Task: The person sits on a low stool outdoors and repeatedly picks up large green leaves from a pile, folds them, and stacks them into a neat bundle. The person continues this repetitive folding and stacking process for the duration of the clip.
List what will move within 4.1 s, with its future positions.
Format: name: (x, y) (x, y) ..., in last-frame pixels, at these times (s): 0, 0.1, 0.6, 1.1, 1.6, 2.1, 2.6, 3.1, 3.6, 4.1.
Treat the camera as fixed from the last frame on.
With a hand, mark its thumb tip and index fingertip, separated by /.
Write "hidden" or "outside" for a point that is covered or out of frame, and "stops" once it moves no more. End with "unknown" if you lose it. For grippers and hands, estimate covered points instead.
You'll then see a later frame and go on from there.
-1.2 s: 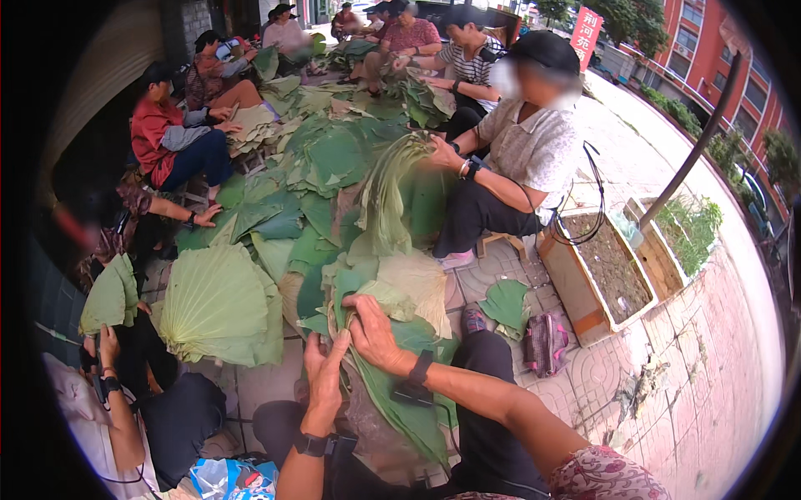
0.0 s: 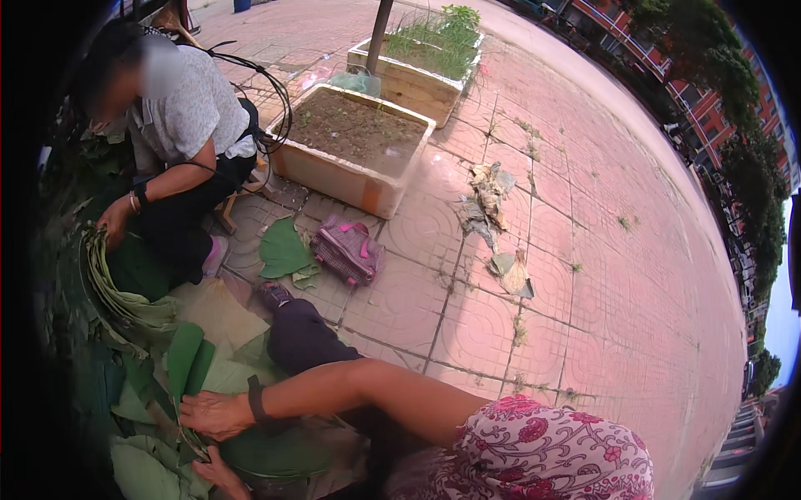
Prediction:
bundle of large green leaves: (219, 406) (218, 413) (234, 492) outside outside outside outside outside outside outside
left hand: (208, 442)/(198, 446) (214, 442)/(207, 450) outside outside outside outside outside outside stops
right hand: (210, 435)/(195, 421) (211, 434)/(196, 423) (200, 385)/(193, 384) (225, 376)/(221, 376) (251, 375)/(247, 366) (246, 393)/(246, 386) (248, 388)/(250, 379) (252, 382)/(252, 371) stops

